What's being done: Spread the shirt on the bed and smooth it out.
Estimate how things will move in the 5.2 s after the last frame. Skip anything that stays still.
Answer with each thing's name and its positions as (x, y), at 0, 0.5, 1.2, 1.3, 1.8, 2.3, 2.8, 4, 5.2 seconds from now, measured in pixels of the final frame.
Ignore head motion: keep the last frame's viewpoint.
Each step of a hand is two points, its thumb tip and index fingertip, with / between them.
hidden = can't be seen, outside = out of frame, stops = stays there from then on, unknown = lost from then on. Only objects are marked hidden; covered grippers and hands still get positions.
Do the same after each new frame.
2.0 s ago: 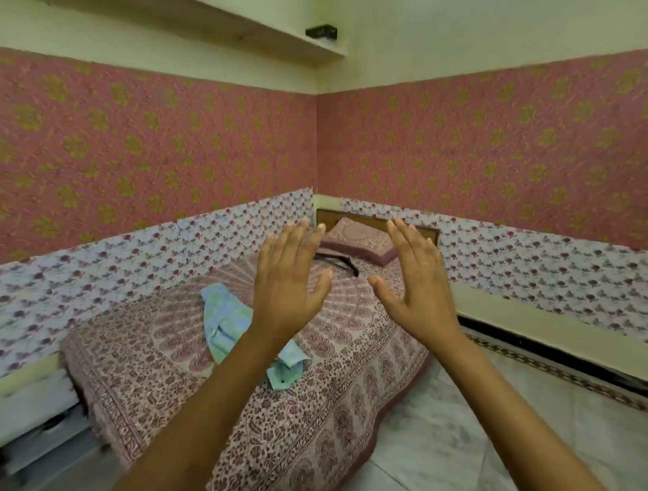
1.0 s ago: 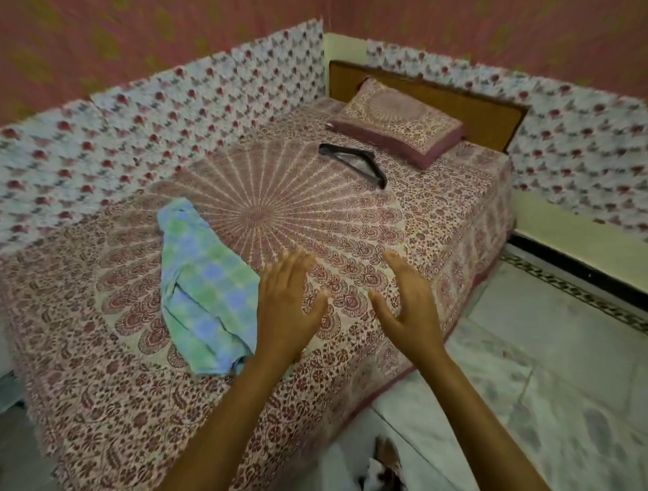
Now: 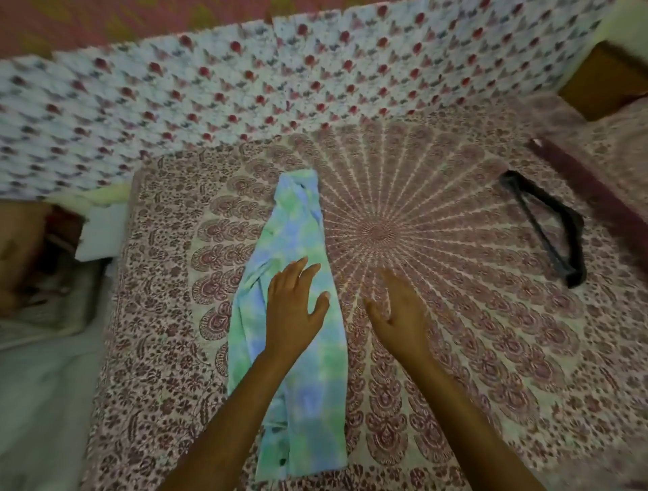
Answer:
green and blue plaid shirt: (300, 339) (300, 339) (298, 303) (298, 301) (312, 303) (362, 315) (362, 341) (376, 345) (578, 384)
left hand: (326, 291)/(318, 269) (285, 228)/(281, 223) (288, 235)/(289, 232) (289, 234)/(292, 232) (292, 226)/(296, 225) (341, 221)/(347, 222) (372, 266)/(374, 267) (394, 285)/(391, 282) outside
right hand: (366, 296)/(376, 268) (313, 229)/(318, 220) (305, 227)/(307, 226) (308, 223)/(307, 229) (349, 197)/(351, 203) (479, 182)/(476, 186) (489, 306)/(489, 303) (522, 297)/(524, 296) outside

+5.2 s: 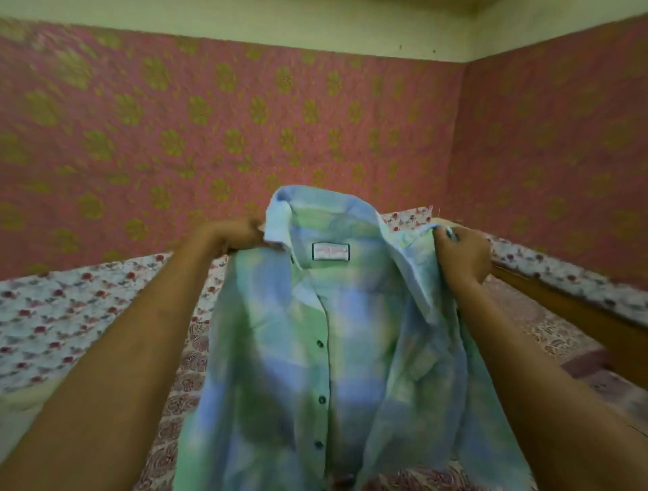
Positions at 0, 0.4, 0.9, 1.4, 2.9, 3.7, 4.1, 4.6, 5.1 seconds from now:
green and blue plaid shirt: (344, 390) (363, 409) (358, 417) (364, 439) (342, 433) (313, 412) (316, 417) (313, 415) (316, 424)
left hand: (279, 248)/(278, 237) (295, 318)/(293, 316) (314, 335)/(312, 325) (255, 421)/(261, 419) (260, 434)/(266, 438) (223, 401)/(223, 395) (215, 453)/(216, 461) (165, 438)/(135, 440) outside
right hand: (443, 226)/(440, 248) (412, 309)/(417, 320) (377, 341)/(392, 331) (327, 424)/(331, 416) (299, 415)/(295, 414) (247, 398)/(234, 414) (256, 404)/(245, 397) (255, 411)/(246, 406) (240, 477)/(233, 476)

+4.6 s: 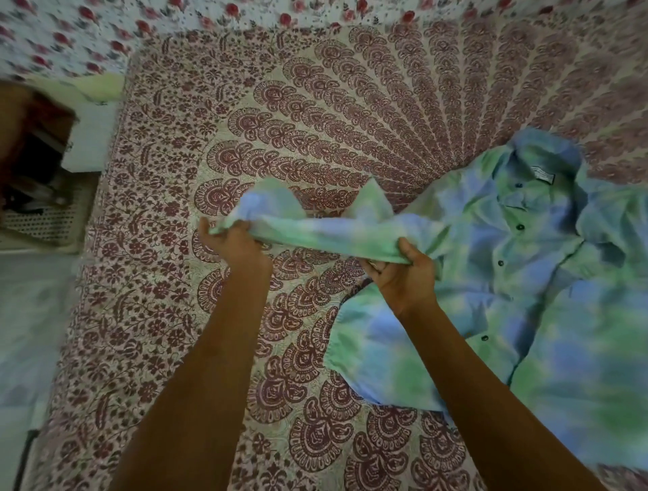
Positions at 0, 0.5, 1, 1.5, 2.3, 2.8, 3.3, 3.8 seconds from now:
green and blue plaid shirt: (516, 299) (500, 299) (499, 305) (522, 307) (525, 341) (523, 338) (535, 346) (524, 331)
left hand: (250, 228)/(208, 216) (241, 327)/(235, 309) (233, 310)/(231, 306) (365, 338)/(343, 322) (328, 407)/(313, 413) (305, 439)/(292, 426) (505, 431)/(495, 421) (529, 431)/(514, 395)
right hand: (395, 239)/(383, 228) (350, 301)/(341, 294) (328, 349)/(338, 313) (422, 365)/(462, 345) (438, 465)/(435, 449) (460, 450)/(465, 444) (591, 474)/(585, 478) (620, 437)/(633, 432)

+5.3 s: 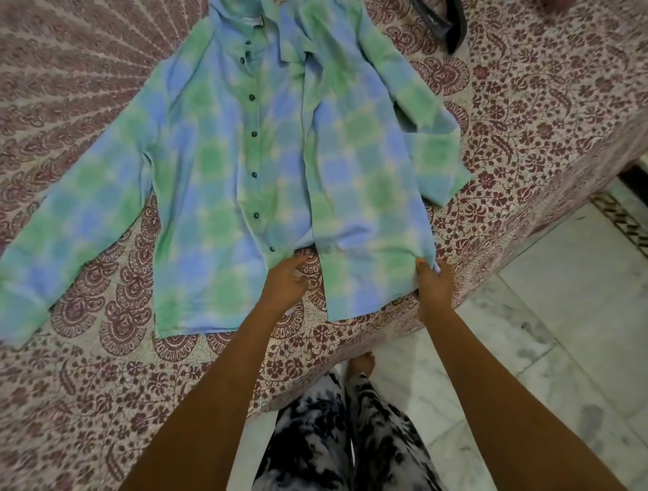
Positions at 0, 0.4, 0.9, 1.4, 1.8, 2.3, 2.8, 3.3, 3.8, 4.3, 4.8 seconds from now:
left hand: (303, 282)/(304, 257) (304, 245)/(306, 229) (323, 254)/(316, 259) (339, 246)/(344, 243) (324, 204)/(327, 206) (295, 282)/(291, 296) (289, 298)/(291, 290) (269, 269)/(274, 275) (274, 196)/(258, 184) (264, 168)/(269, 173) (250, 95)/(239, 87)
right hand: (417, 261)/(419, 260) (407, 255)/(399, 246) (405, 251)/(396, 242) (413, 260)/(409, 257) (445, 251)/(447, 254) (363, 308)/(363, 271) (338, 309)/(338, 300) (314, 268)/(319, 271) (315, 188)/(323, 179) (306, 150)/(301, 161) (305, 62)/(303, 47)

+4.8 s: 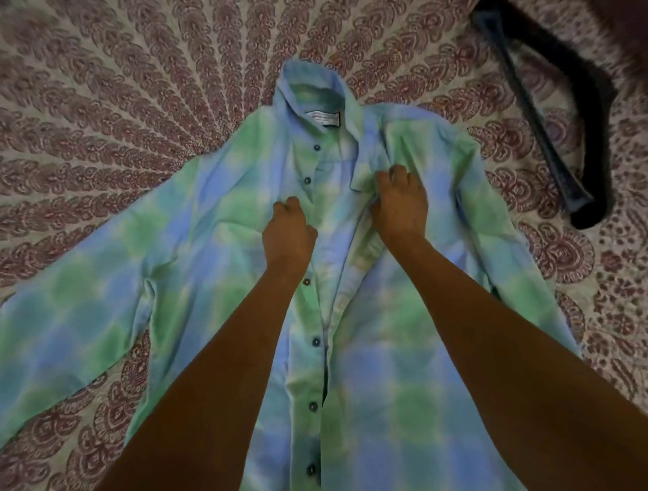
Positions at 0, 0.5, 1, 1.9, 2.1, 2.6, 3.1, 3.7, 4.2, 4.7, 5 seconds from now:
green and blue plaid shirt: (324, 319) (325, 281) (324, 267) (331, 283) (341, 278) (333, 293) (357, 322) (350, 301) (339, 297) (363, 305) (383, 315)
left hand: (303, 224)/(291, 207) (308, 178)/(307, 191) (301, 108)/(300, 105) (432, 223)/(440, 209) (442, 259)/(453, 224) (458, 285)/(463, 249) (456, 332)/(458, 296) (532, 269)/(535, 232) (526, 277)/(542, 237) (533, 313)/(540, 274) (546, 295)/(544, 278)
right hand: (385, 197)/(386, 175) (342, 156)/(349, 182) (343, 129)/(340, 101) (492, 250)/(523, 230) (550, 275)/(555, 280) (545, 343)/(551, 356) outside (634, 387)/outside (607, 379)/(628, 383) outside outside

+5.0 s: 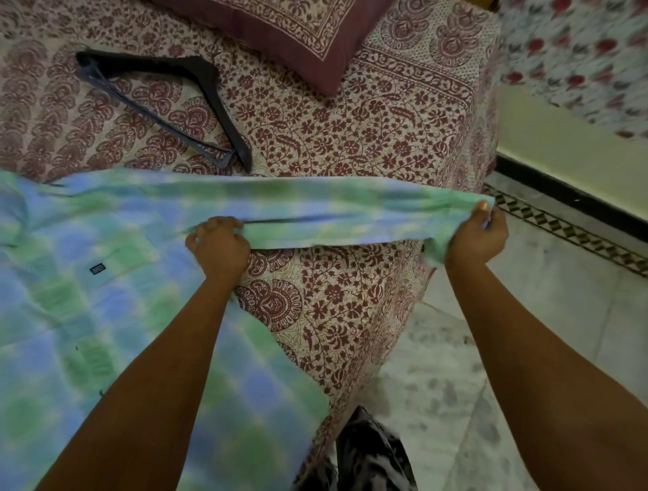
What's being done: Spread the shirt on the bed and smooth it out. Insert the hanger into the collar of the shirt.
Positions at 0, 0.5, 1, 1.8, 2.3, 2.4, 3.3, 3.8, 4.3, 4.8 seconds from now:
green and blue plaid shirt: (101, 342) (99, 346) (113, 340) (125, 330) (125, 330) (125, 330) (125, 330) (125, 330) (125, 330) (103, 322)
black clothes hanger: (177, 99) (177, 99) (177, 99) (161, 83) (125, 44) (94, 58) outside outside outside outside
left hand: (232, 237)/(234, 224) (198, 216)/(193, 195) (167, 177)/(167, 176) (154, 185)/(156, 176) (126, 175)/(121, 167) (87, 168)/(82, 163) outside outside outside outside
right hand: (488, 204)/(473, 207) (344, 211)/(348, 192) (269, 161)/(276, 160) (218, 112)/(239, 117) (207, 68)/(227, 77) (193, 74)/(213, 77) outside/(14, 266) (3, 286)/(21, 261) (46, 255)/(54, 232) (55, 187)/(71, 186)

